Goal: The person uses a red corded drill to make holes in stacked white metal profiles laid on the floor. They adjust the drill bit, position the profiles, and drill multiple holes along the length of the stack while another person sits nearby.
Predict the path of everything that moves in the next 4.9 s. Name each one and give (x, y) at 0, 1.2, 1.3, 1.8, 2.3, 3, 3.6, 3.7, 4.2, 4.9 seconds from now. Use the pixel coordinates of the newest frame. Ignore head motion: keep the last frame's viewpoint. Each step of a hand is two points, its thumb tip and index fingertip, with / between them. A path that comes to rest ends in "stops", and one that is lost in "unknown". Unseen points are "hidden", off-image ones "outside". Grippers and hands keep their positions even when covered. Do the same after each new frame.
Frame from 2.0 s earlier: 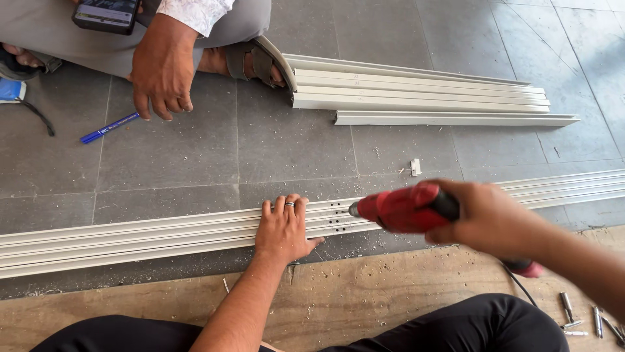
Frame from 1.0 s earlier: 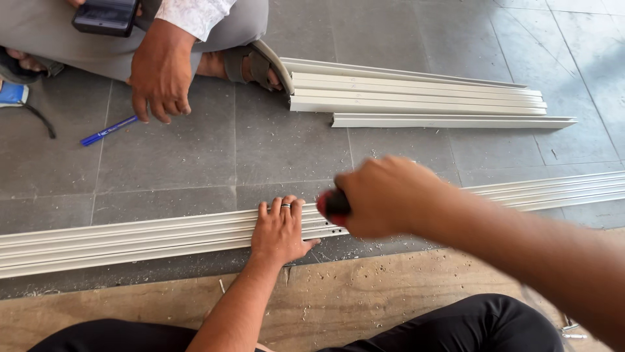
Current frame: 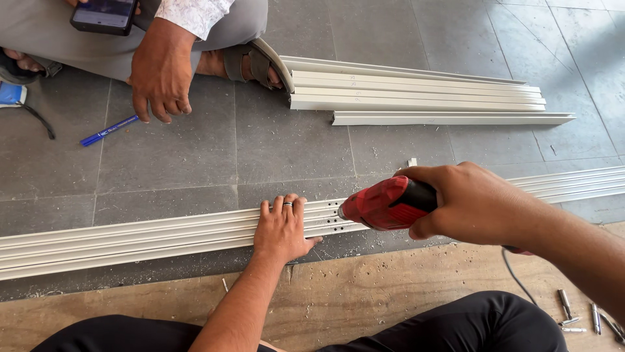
red corded drill: (393, 203) (405, 191) (408, 203) (347, 180) (347, 223) (355, 220) (403, 215) (398, 218) (409, 197) (377, 167)
right hand: (402, 240)/(395, 185) (413, 216)/(410, 192) (416, 230)/(417, 200) (368, 198)/(368, 184) (385, 246)/(358, 209) (390, 249)/(362, 199) (410, 246)/(411, 201) (411, 250)/(411, 200) (417, 228)/(418, 182) (396, 184)/(390, 160)

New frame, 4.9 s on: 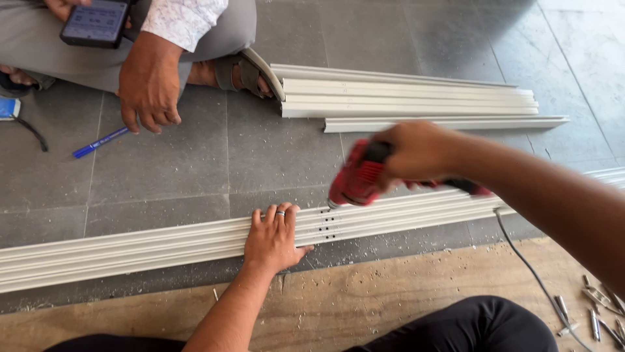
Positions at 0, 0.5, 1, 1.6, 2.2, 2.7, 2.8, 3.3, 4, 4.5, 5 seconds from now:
red corded drill: (365, 174) (338, 219) (401, 201) (363, 200) (384, 209) (361, 179) (393, 189) (477, 213) (466, 192) (459, 194) (458, 198)
long twist drill bit: hidden hidden (331, 211) (325, 212) (320, 212) hidden hidden hidden (427, 99) (420, 104) (419, 111)
left hand: (311, 250)/(292, 206) (311, 250)/(291, 207) (311, 250)/(291, 206) (311, 250)/(291, 206) (310, 251)/(290, 207) (311, 251)/(291, 207) (312, 251)/(291, 207) (309, 252)/(288, 208) (301, 260)/(289, 213) (301, 261)/(289, 214) (308, 257)/(289, 212)
right hand: (384, 191)/(379, 167) (369, 238)/(352, 209) (406, 224)/(407, 191) (379, 229)/(362, 187) (397, 237)/(394, 199) (375, 189)/(371, 174) (408, 207)/(391, 182) (493, 250)/(479, 199) (482, 227)/(454, 193) (477, 229)/(448, 195) (476, 232)/(448, 199)

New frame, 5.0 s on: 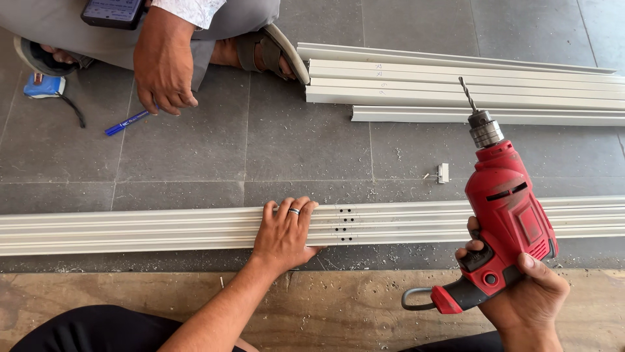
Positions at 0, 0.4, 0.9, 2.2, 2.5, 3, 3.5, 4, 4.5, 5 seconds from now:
red corded drill: (508, 210) (501, 208) (503, 213) (514, 277) (298, 324) (289, 307) (246, 299) (287, 309) (323, 315) (336, 318)
long white metal profile: (331, 209) (331, 209) (331, 209) (331, 209) (331, 209) (331, 209) (331, 209) (331, 209) (331, 209) (444, 208)
long twist drill bit: (468, 94) (458, 96) (456, 99) (469, 77) (323, 168) (212, 237) (200, 231) (269, 231) (286, 217) (292, 223)
left hand: (324, 249)/(308, 201) (324, 248)/(310, 198) (327, 248)/(315, 199) (283, 269)/(271, 233) (188, 300)/(255, 271) (233, 266)/(248, 275) (237, 269)/(240, 262) (287, 266)/(289, 280) (312, 246)/(310, 259) (317, 257)/(300, 272)
right hand: (522, 259)/(496, 209) (517, 261)/(490, 216) (520, 263)/(488, 211) outside/(484, 266) outside/(330, 292) (334, 309)/(331, 285) (336, 303)/(335, 281) (358, 277)/(367, 252) (414, 226)/(417, 214) (425, 208)/(427, 197)

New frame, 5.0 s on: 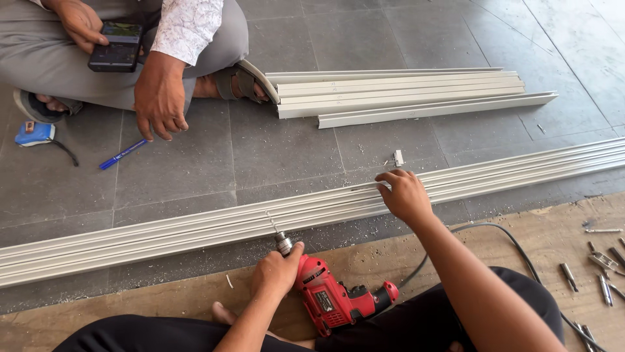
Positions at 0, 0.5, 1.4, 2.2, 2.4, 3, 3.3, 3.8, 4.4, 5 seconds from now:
red corded drill: (325, 296) (322, 294) (319, 291) (320, 292) (319, 292) (318, 290) (319, 288) (318, 292) (298, 278) (291, 275)
long white metal profile: (391, 183) (381, 172) (379, 173) (381, 168) (381, 177) (381, 184) (388, 180) stops
long twist drill bit: (272, 222) (266, 224) (266, 223) (268, 221) (269, 220) (269, 218) (271, 218) (273, 217) (234, 214) (221, 212)
short metal drill bit: (358, 189) (358, 189) (358, 189) (358, 189) (358, 189) (358, 189) (342, 169) (346, 165) (272, 139) (272, 139)
left hand: (299, 245)/(286, 266) (296, 246)/(279, 270) (295, 246)/(280, 269) (299, 246)/(285, 269) (299, 246)/(286, 271) (299, 243)/(286, 266) (300, 243)/(285, 266) (301, 242)/(301, 249) (271, 220)/(271, 235) (262, 221)/(261, 232)
right hand: (376, 185)/(377, 178) (356, 178)/(359, 166) (368, 173)/(361, 170) (369, 190)/(361, 166) (361, 189)/(365, 179) (348, 181)/(359, 182) (345, 174)/(344, 168) (345, 164)/(346, 161) (331, 305)/(318, 264) (331, 294)/(314, 258)

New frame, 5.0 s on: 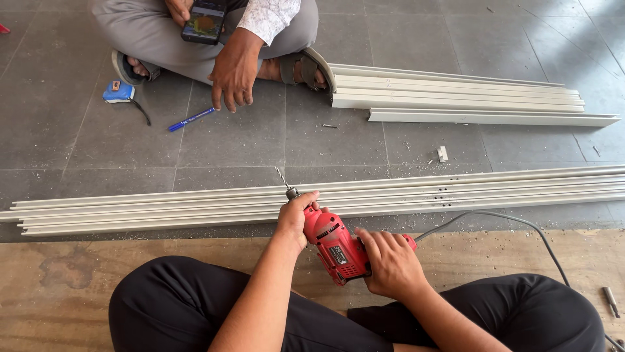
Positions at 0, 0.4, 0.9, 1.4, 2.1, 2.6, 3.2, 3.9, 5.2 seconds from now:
red corded drill: (336, 244) (334, 251) (334, 251) (335, 255) (334, 254) (360, 204) (378, 185) (368, 195) (328, 255)
long twist drill bit: (282, 177) (284, 181) (279, 186) (284, 187) (295, 180) (311, 162) (327, 145) hidden (317, 152)
short metal drill bit: (330, 126) (330, 126) (330, 126) (330, 126) (330, 126) (330, 126) (330, 126) (336, 143) hidden
left hand: (315, 192)/(312, 202) (317, 199)/(313, 207) (312, 199)/(310, 206) (315, 205)/(312, 210) (322, 195)/(317, 205) (329, 165)/(341, 173) (322, 141)/(314, 136) (325, 136)/(335, 136) (314, 193)/(309, 206)
right hand: (371, 269)/(361, 232) (366, 279)/(366, 254) (368, 269)/(359, 237) (369, 279)/(368, 260) (361, 287)/(363, 260) (371, 254)/(374, 245) (385, 230)/(389, 221) (378, 234)/(384, 205) (354, 285)/(359, 258)

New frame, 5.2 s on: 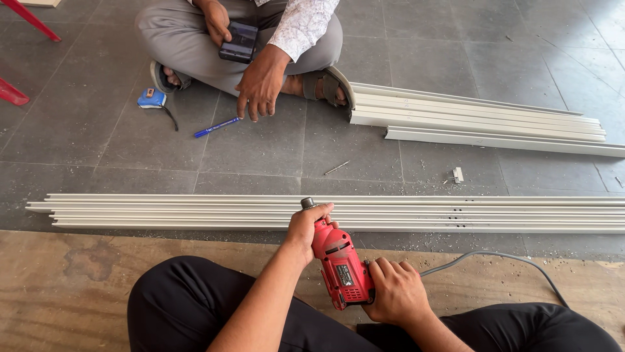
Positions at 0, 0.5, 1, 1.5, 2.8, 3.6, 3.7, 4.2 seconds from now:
left hand: (329, 205)/(324, 217) (329, 201)/(324, 214) (292, 189)/(296, 181) (278, 178)/(285, 178) (284, 184)/(295, 187) (283, 185)/(295, 187) (284, 185)/(296, 187) (286, 182)/(295, 180)

